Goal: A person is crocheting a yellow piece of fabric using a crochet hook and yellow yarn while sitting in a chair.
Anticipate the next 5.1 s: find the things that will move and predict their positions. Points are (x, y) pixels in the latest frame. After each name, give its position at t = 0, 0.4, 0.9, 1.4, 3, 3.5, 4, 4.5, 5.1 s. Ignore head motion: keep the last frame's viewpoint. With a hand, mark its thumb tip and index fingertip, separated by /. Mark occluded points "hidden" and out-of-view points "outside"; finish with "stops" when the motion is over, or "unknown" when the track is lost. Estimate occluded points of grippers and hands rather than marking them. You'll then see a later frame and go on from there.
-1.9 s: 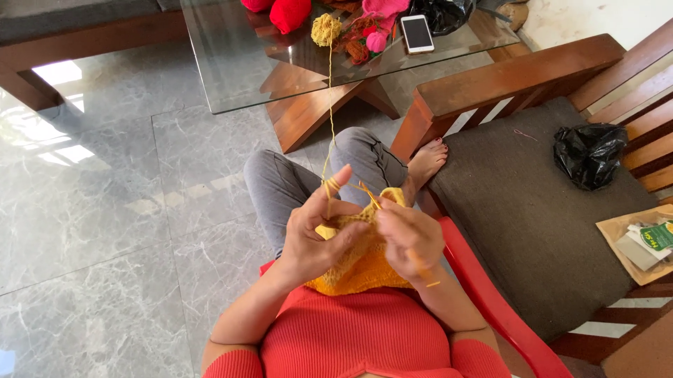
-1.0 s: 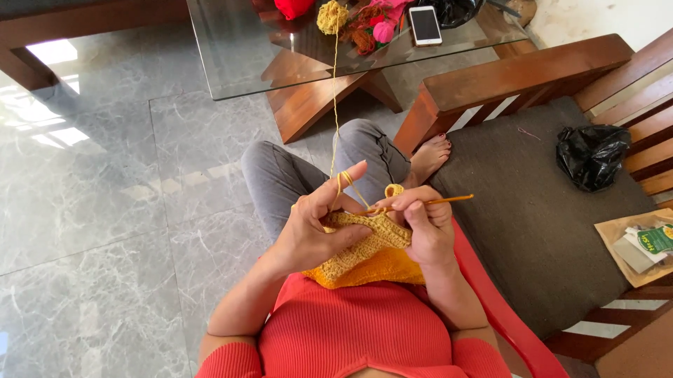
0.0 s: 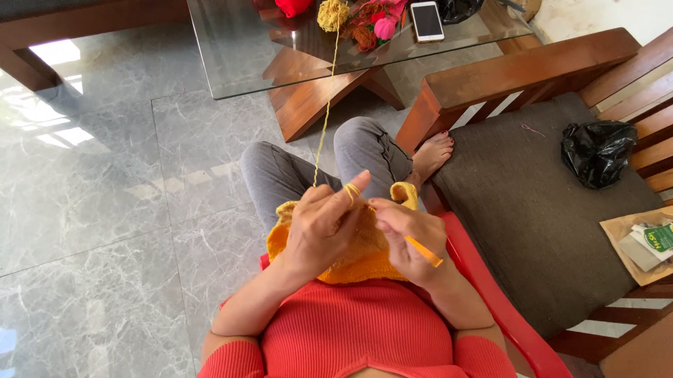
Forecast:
orange crochet hook: (405, 235) (397, 245) (420, 245) (427, 229) (375, 188) (364, 184) (380, 185) (382, 183) (385, 195)
yellow crocheted fabric: (352, 247) (362, 251) (361, 249) (359, 251) (362, 228) (347, 226) (357, 223) (359, 223) (363, 231)
left hand: (356, 206)/(365, 176) (370, 239)/(364, 163) (363, 225)/(356, 167) (365, 221)/(365, 182) (317, 199)/(306, 213) (307, 197)/(290, 219) (320, 199)/(321, 208) (325, 198)/(313, 216) (330, 202)/(331, 213)
right hand: (379, 218)/(373, 214) (381, 236)/(380, 229) (405, 242)/(397, 231) (423, 225)/(404, 224) outside (559, 128)/(569, 94) (489, 153)/(502, 117) (526, 177)/(505, 143) (418, 144)/(406, 126)

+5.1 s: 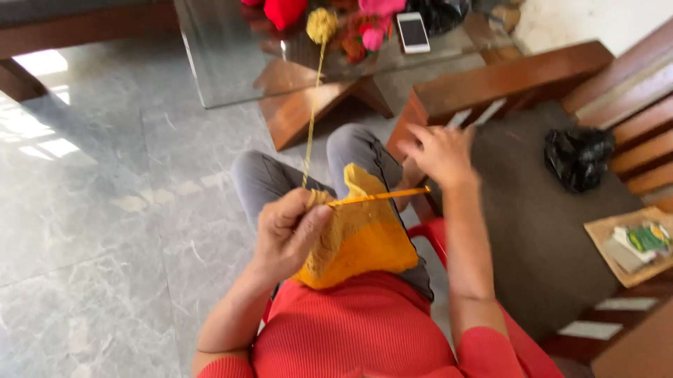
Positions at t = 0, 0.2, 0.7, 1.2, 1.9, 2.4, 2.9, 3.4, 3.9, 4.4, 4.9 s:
orange crochet hook: (376, 197) (384, 201) (387, 201) (387, 232) (414, 230) (416, 233) (399, 219) (407, 221) (383, 229) (404, 238) (416, 241)
yellow crocheted fabric: (355, 233) (353, 236) (340, 249) (342, 244) (343, 246) (343, 246) (346, 247) (351, 255) (346, 253) (345, 248) (343, 255)
left hand: (323, 205)/(324, 216) (335, 206)/(335, 215) (355, 219)/(320, 154) (356, 219)/(333, 163) (351, 222)/(337, 173) (343, 226)/(341, 193) (357, 227)/(352, 198) (357, 253)/(322, 156) (354, 226)/(319, 156) (348, 218)/(327, 161) (341, 228)/(341, 177)
right hand: (406, 147)/(394, 129) (382, 196)/(369, 148) (380, 205)/(363, 188) (360, 227)/(356, 210) (402, 226)/(391, 215) (396, 229)/(383, 231) (385, 210)/(379, 211) (388, 215)/(382, 221) (370, 232)/(366, 228) (389, 231)/(384, 222) (401, 244)/(388, 233)

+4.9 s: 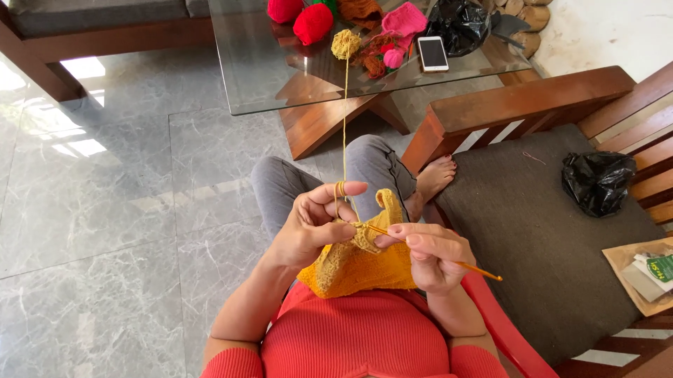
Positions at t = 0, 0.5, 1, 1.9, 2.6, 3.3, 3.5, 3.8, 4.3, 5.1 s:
orange crochet hook: (429, 250) (424, 243) (418, 242) (422, 237) (424, 222) (419, 232) (427, 222) (407, 218) (407, 222) (424, 224)
left hand: (357, 234)/(360, 186) (349, 234)/(367, 198) (346, 245)/(367, 199) (357, 244)/(373, 201) (367, 233)/(365, 185) (347, 246)/(369, 205) (356, 245)/(363, 197) (369, 233)/(350, 165) (381, 240)/(362, 168) (364, 229)/(353, 169)
right hand: (415, 251)/(402, 241) (415, 248)/(403, 242) (405, 249)/(395, 244) (410, 243)/(400, 239) (415, 222)/(406, 216) (416, 234)/(406, 230) (416, 225)/(405, 220) (396, 218)/(387, 217) (396, 215)/(394, 210) (412, 223)/(403, 220)

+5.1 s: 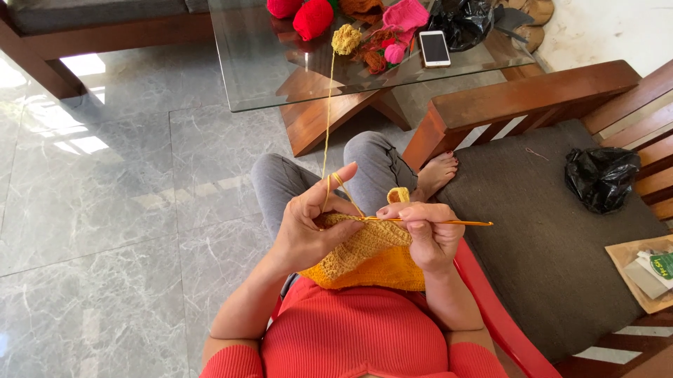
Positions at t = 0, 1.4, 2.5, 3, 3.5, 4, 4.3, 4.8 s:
orange crochet hook: (425, 220) (426, 237) (418, 245) (421, 227) (386, 232) (416, 237) (424, 244) (406, 244)
left hand: (364, 226)/(353, 165) (360, 225)/(355, 175) (365, 221)/(346, 160) (364, 228)/(360, 174) (372, 223)/(346, 161) (364, 218)/(354, 166) (352, 233)/(366, 191) (367, 234)/(360, 174)
right hand: (412, 220)/(403, 216) (415, 232)/(403, 227) (401, 237)/(395, 226) (414, 224)/(401, 221) (373, 223)/(369, 221) (400, 230)/(395, 220) (414, 242)/(403, 232) (389, 238)/(385, 233)

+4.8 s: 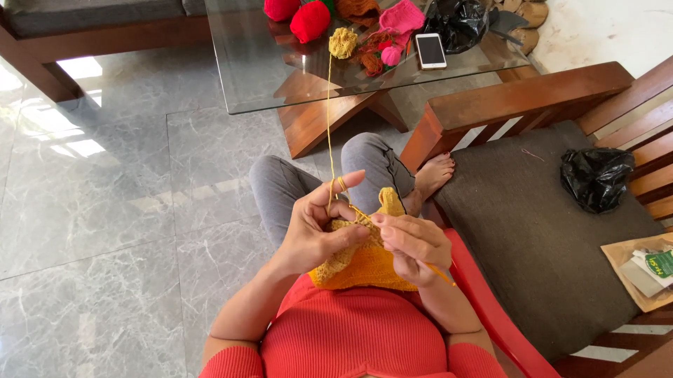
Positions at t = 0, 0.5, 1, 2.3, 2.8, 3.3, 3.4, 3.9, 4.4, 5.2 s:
orange crochet hook: (404, 245) (415, 255) (421, 226) (422, 221) (383, 244) (422, 232) (422, 226) (399, 231) (417, 234) (420, 236)
left hand: (366, 235)/(358, 175) (354, 231)/(358, 180) (365, 230)/(361, 180) (362, 223)/(360, 182) (369, 233)/(359, 175) (359, 220)/(358, 190) (365, 224)/(362, 189) (377, 229)/(340, 154) (367, 227)/(346, 160) (353, 216)/(349, 174)
right hand: (387, 239)/(383, 233) (398, 249)/(392, 241) (408, 227)/(399, 220) (408, 220)/(395, 214) (379, 246)/(369, 237) (408, 225)/(398, 218) (410, 222)/(399, 219) (392, 223)/(387, 219) (403, 229)/(395, 216) (412, 229)/(404, 220)

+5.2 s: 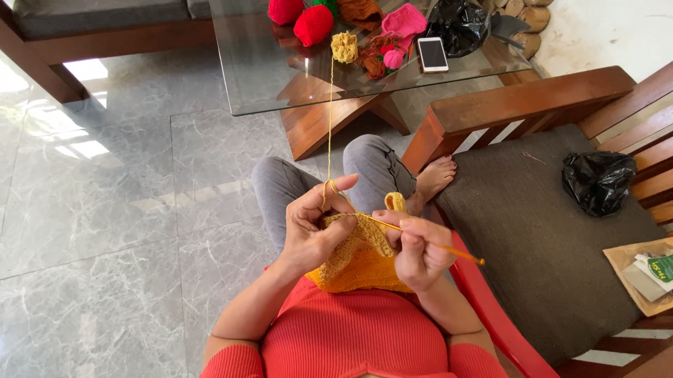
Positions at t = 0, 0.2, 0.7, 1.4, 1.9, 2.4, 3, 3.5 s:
orange crochet hook: (421, 237) (424, 226) (390, 234) (419, 246) (420, 257) (415, 263) (424, 242) (399, 217)
left hand: (354, 218)/(350, 176) (365, 225)/(357, 176) (374, 229)/(358, 170) (364, 220)/(357, 176) (367, 227)/(361, 178) (358, 225)/(354, 187) (357, 238)/(367, 189) (380, 234)/(371, 175)
right hand: (413, 231)/(405, 221) (414, 222)/(403, 217) (373, 233)/(372, 228) (404, 239)/(403, 227) (404, 251)/(402, 242) (399, 255)/(395, 249) (412, 243)/(402, 238) (393, 215)/(382, 210)

